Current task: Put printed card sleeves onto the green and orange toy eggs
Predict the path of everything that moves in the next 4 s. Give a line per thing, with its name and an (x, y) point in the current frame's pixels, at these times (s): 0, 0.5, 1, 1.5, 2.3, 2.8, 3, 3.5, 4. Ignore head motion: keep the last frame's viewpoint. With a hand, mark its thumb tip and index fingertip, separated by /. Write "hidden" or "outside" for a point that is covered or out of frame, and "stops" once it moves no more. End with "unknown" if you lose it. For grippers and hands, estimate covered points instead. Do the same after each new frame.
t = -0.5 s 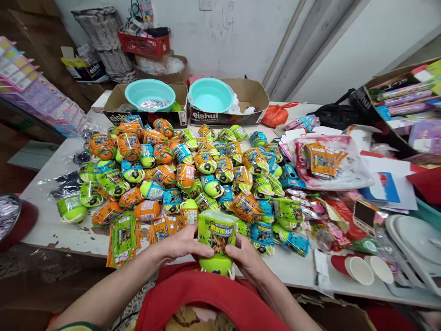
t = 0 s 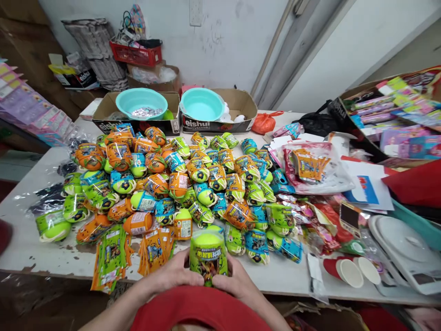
green toy egg with green printed sleeve: (208, 255) (224, 156) (212, 154) stops
stack of orange printed sleeves: (156, 250) (156, 250) (156, 250) (156, 250) (158, 247) (150, 277) (155, 280) (154, 291) (146, 300)
left hand: (203, 284)/(212, 251) (189, 224)/(190, 223) (157, 263)/(157, 260) (150, 246)/(143, 242) (155, 251)/(156, 243) (149, 275)/(152, 266) (155, 279)/(158, 267) (151, 276)/(154, 269) (139, 286)/(144, 273)
right hand: (216, 281)/(205, 249) (218, 165)/(225, 161) (211, 180)/(218, 171) (161, 253)/(167, 250) (162, 249)/(164, 252) (162, 261)/(161, 263) (157, 267)/(158, 263) (155, 286)/(155, 276) (150, 285)/(148, 277)

